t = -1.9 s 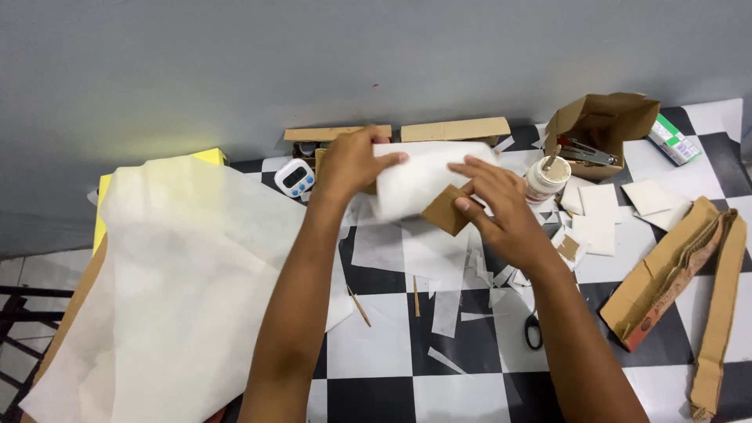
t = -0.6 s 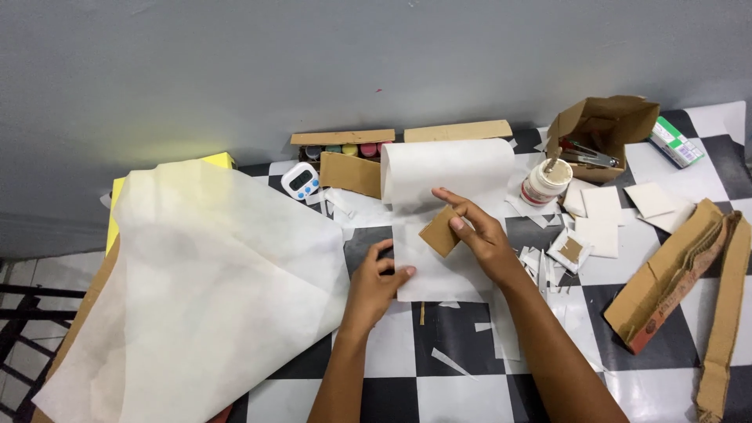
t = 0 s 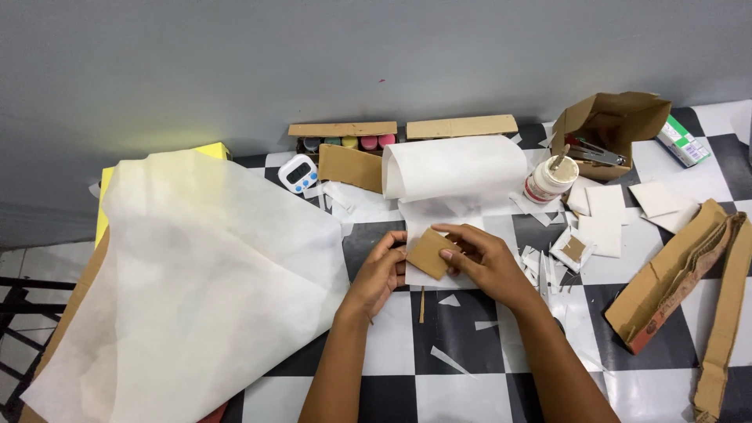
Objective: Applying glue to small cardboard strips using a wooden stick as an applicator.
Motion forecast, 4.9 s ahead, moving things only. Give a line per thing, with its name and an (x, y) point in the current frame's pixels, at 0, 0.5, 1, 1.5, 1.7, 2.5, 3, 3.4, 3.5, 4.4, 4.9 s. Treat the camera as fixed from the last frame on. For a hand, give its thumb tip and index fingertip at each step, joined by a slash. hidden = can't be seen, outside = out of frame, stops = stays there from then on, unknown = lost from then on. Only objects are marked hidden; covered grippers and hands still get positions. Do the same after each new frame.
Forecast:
small brown cardboard square: (431, 254) (430, 261) (432, 260) (428, 250) (421, 251) (412, 252) stops
flat wooden glue stick: (559, 157) (559, 157) (559, 157) (559, 157) (559, 157) (564, 163) (565, 167) (558, 172) (558, 172) (548, 173) (557, 171)
left hand: (408, 253)/(416, 237) (405, 256)/(414, 235) (386, 234)/(382, 216) (424, 255)/(425, 247) (426, 254)/(418, 251) (413, 255)/(417, 241) (414, 255)/(419, 241) (415, 256)/(419, 242) (415, 257)/(420, 242) (415, 257)/(420, 244) (402, 257)/(418, 244)
right hand: (445, 252)/(436, 225) (442, 267)/(440, 245) (447, 254)/(442, 240) (448, 255)/(445, 255) (502, 212)/(506, 207) (573, 151)/(573, 148) (585, 155)/(583, 159) (572, 163)/(576, 164) (569, 164)/(574, 166) (550, 163)/(554, 168) (577, 161)/(576, 167)

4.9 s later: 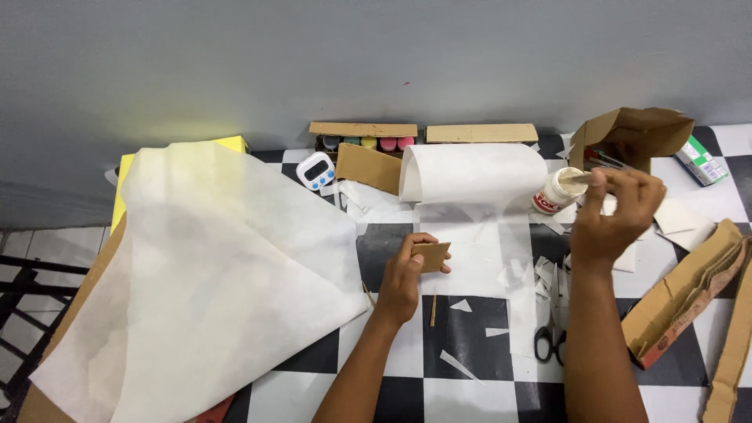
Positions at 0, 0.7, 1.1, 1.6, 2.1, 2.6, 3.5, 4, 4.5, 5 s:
small brown cardboard square: (430, 257) (423, 248) (418, 240) (430, 243) (433, 244) stops
flat wooden glue stick: (580, 179) (559, 214) (460, 239) (443, 243) (443, 243) (446, 239) (453, 235) stops
left hand: (420, 256)/(436, 244) (399, 235)/(432, 217) (392, 233)/(432, 222) (417, 245)/(435, 225) (419, 242)/(436, 224) (413, 236)/(436, 238) (410, 240)/(432, 236) (408, 234)/(440, 236) (403, 232)/(438, 234) (405, 233)/(442, 239)
right hand: (602, 170)/(599, 175) (602, 217)/(593, 220) (490, 255)/(492, 245) (471, 255)/(473, 245) (469, 254)/(472, 244) (469, 249)/(471, 240) (475, 246)/(476, 239) (477, 244)/(477, 237) (487, 241)/(488, 235) (486, 242)/(486, 235)

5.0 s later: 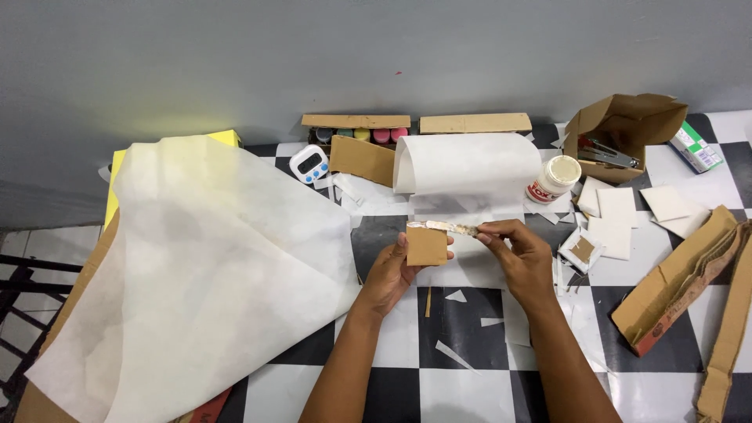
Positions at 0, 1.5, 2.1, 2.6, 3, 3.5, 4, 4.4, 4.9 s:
flat wooden glue stick: (454, 228) (471, 227) (450, 236) (451, 235) (462, 231) (459, 231) (469, 228) (526, 202) (577, 168)
left hand: (401, 227)/(438, 232) (399, 226)/(435, 232) (413, 231)/(446, 241) (416, 235)/(445, 248) (408, 228)/(439, 237) (405, 228)/(440, 236) (393, 228)/(430, 228) (393, 230)/(430, 225) (397, 242)/(431, 229)
right hand: (483, 235)/(482, 228) (497, 227)/(488, 232) (478, 233)/(471, 237) (478, 232)/(470, 237) (487, 229)/(479, 234) (486, 230)/(479, 234) (495, 228)/(487, 231) (560, 212)/(563, 205) (582, 164)/(590, 161)

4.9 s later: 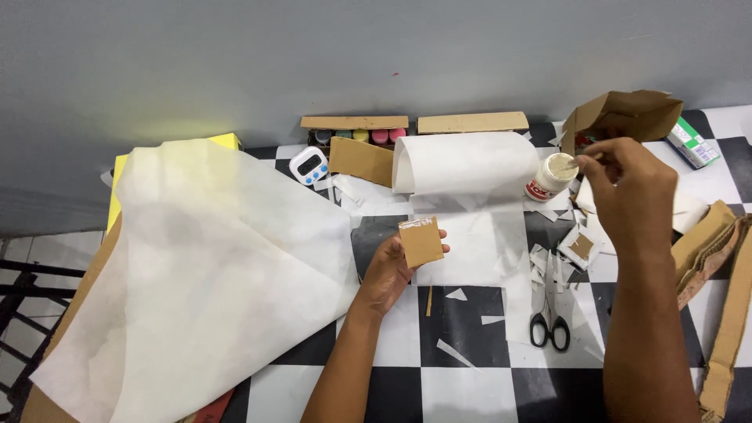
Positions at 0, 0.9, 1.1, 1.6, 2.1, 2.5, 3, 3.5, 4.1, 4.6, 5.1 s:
small brown cardboard square: (421, 242) (423, 242) (422, 241) (425, 242) (428, 243) (427, 243) (428, 244) (428, 243) (428, 244) (432, 245) (436, 247)
flat wooden glue stick: (573, 163) (563, 167) (583, 168) (508, 214) (471, 229) (471, 230) (468, 230) (468, 230) (467, 228) (458, 235) (455, 235)
left hand: (397, 239)/(430, 227) (400, 241)/(430, 225) (399, 241)/(431, 224) (402, 233)/(434, 225) (405, 228)/(437, 226) (403, 229)/(435, 228) (406, 229)/(436, 229) (405, 228)/(437, 228) (406, 228)/(438, 229) (412, 231)/(441, 227) (417, 233)/(443, 224)
right hand: (579, 159)/(586, 156) (561, 168)/(565, 160) (600, 165)/(606, 157) (545, 220)/(550, 215) (512, 227)/(513, 233) (510, 225)/(512, 231) (508, 226)/(509, 230) (507, 226)/(509, 230) (503, 227)/(504, 230) (490, 233)/(490, 235) (487, 231)/(486, 232)

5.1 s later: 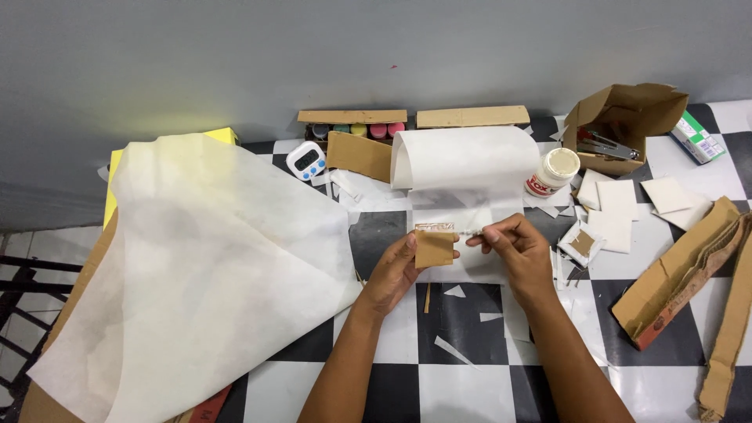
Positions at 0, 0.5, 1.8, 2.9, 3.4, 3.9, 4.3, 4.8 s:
small brown cardboard square: (434, 246) (435, 246) (410, 231) (409, 235) (414, 237) (416, 239) (414, 237) (410, 234)
flat wooden glue stick: (454, 233) (457, 228) (459, 238) (459, 244) (459, 248) (462, 242) (466, 231) (463, 230)
left hand: (415, 231)/(442, 221) (418, 231)/(442, 219) (405, 253)/(398, 203) (402, 256)/(403, 206) (406, 259)/(409, 209) (408, 261)/(412, 211) (405, 254)/(410, 209) (398, 248)/(406, 206)

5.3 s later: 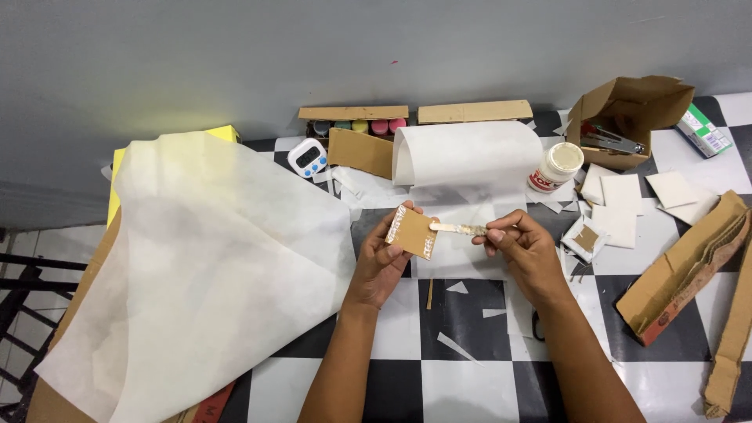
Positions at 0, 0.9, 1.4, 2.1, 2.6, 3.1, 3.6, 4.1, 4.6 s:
flat wooden glue stick: (459, 229) (460, 226) (461, 230) (451, 243) (454, 229) (462, 227) (458, 236) (452, 245) (458, 230)
right hand: (491, 233)/(487, 227) (488, 235)/(486, 227) (490, 235)/(488, 228) (479, 245)/(480, 237) (482, 237)/(482, 230) (489, 234)/(489, 226) (486, 237)/(486, 230) (483, 241)/(482, 234) (486, 234)/(483, 229)

